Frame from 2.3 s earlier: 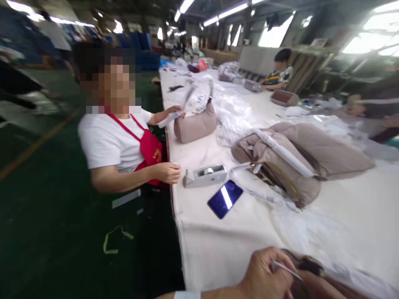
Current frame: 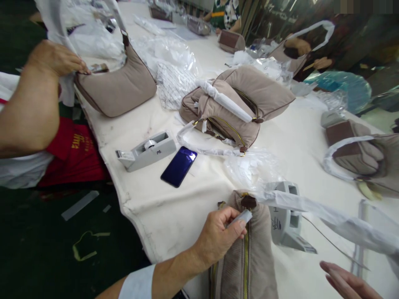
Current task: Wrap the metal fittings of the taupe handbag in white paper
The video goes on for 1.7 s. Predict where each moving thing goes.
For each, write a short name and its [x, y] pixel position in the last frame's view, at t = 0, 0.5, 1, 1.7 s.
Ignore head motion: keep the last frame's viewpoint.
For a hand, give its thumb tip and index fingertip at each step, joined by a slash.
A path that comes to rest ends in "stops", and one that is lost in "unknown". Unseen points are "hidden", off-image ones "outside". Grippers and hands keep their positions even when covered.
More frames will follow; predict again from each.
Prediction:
taupe handbag with paper-wrapped strap: [246, 256] [239, 253] [239, 254] [233, 256]
white paper strip: [243, 218] [239, 218] [238, 215] [232, 226]
left hand: [244, 221]/[242, 229] [243, 222]/[241, 229] [242, 220]/[240, 223] [238, 224]/[231, 223]

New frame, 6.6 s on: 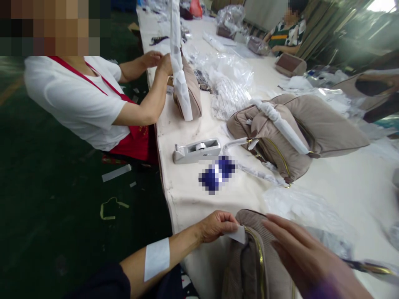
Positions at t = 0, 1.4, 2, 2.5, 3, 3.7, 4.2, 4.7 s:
taupe handbag with paper-wrapped strap: [259, 262] [250, 261] [248, 261] [249, 259] [249, 258] [252, 263] [255, 261] [260, 264]
white paper strip: [238, 234] [234, 228] [233, 220] [233, 216] [235, 221] [235, 215] stops
left hand: [238, 229]/[235, 228] [237, 221]/[233, 223] [237, 220]/[237, 219] [233, 214]/[231, 213] [242, 221]/[238, 219] [239, 216]/[238, 215] stops

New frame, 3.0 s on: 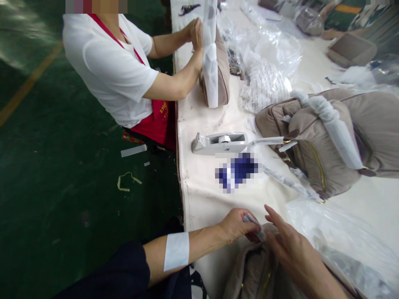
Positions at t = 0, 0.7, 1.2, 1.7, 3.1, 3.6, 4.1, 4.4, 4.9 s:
taupe handbag with paper-wrapped strap: [269, 272] [272, 278] [275, 276] [280, 281] outside outside outside outside outside
white paper strip: [256, 228] [256, 220] [256, 221] [255, 223] [258, 242] [266, 246] [267, 245] [269, 248] [272, 253]
left hand: [267, 230]/[258, 225] [261, 224]/[258, 221] [262, 225]/[259, 224] [258, 225]/[259, 223] [261, 240]/[251, 238] [268, 245]/[254, 244] [269, 247]/[257, 245] [274, 249]/[259, 248] [277, 256]/[265, 255]
right hand: [268, 226]/[264, 206] [265, 222]/[264, 228] [263, 224]/[264, 234] [266, 227]/[262, 233] [261, 251]/[256, 251] unknown

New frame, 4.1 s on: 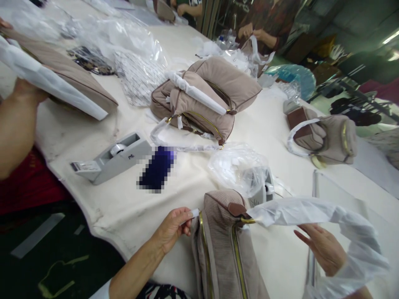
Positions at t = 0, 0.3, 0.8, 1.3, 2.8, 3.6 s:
taupe handbag with paper-wrapped strap: [228, 251] [228, 250] [229, 250] [229, 238] [229, 243] [222, 231]
white paper strip: [195, 213] [195, 214] [197, 216] [198, 230] [189, 230] [192, 235]
left hand: [195, 214]/[190, 220] [196, 213]/[191, 220] [198, 217]/[195, 222] [203, 228]/[201, 232] [188, 233]/[192, 219] [190, 239]/[195, 232]

